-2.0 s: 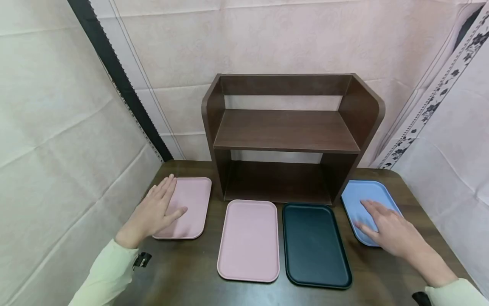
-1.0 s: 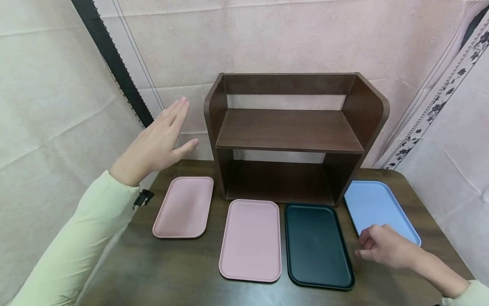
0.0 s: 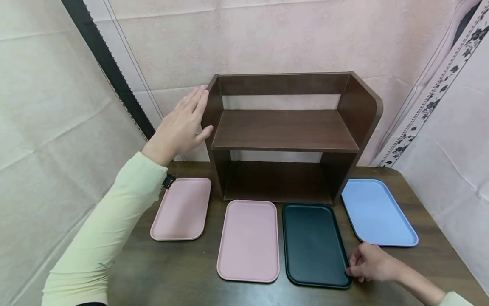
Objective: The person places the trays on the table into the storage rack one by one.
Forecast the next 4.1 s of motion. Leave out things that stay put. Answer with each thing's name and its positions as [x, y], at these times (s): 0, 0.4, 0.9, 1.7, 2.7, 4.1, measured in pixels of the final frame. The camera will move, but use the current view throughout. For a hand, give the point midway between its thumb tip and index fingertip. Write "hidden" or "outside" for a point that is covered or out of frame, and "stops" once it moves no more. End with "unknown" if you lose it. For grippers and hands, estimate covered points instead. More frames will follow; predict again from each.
dark green tray: [315, 244] [315, 244] [315, 244] [316, 241] [311, 214] [269, 134]
right hand: [349, 273] [350, 273] [350, 272] [354, 269] [363, 242] [304, 147]

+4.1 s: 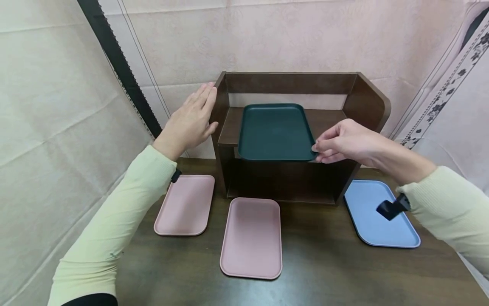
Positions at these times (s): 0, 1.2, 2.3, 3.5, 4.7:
dark green tray: [276, 132] [251, 126] stops
right hand: [311, 145] [277, 140] [351, 147] [429, 210] [412, 246]

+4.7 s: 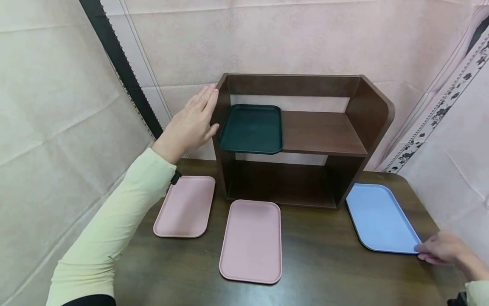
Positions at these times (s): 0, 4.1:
light blue tray: [381, 218] [360, 170]
right hand: [415, 252] [421, 194]

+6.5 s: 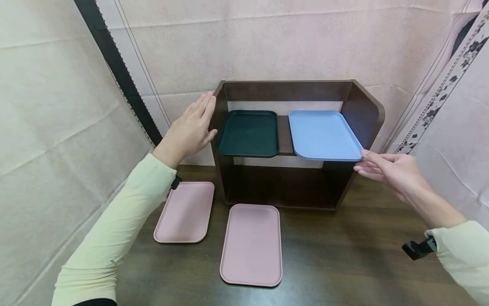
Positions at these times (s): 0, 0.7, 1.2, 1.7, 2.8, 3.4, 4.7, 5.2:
pink tray: [253, 244] [253, 244] [253, 244] [253, 244] [253, 242] [253, 243] [254, 221] [255, 205]
right hand: [361, 154] [347, 192] [320, 221] [303, 246] [279, 277] [277, 274] [280, 248] [279, 228]

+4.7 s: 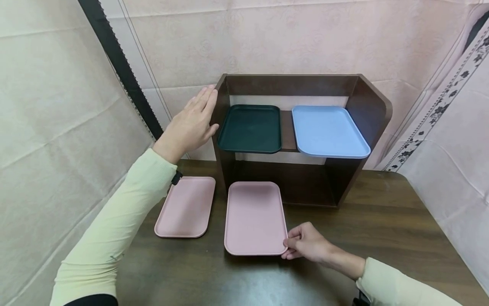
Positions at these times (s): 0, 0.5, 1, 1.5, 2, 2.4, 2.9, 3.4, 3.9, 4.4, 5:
pink tray: [255, 218] [256, 202] [254, 190] [253, 185] stops
right hand: [281, 245] [280, 225] [274, 211] [271, 204] [271, 199] [271, 201] [270, 203] [275, 209] [289, 220] [317, 215] [368, 144]

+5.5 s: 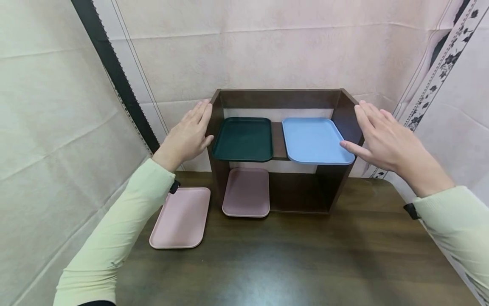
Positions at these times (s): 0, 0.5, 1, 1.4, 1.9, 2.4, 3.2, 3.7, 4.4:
left hand: [210, 121] [211, 120] [201, 126] [174, 151] [149, 200] [144, 233] [151, 244] [155, 243] [149, 249]

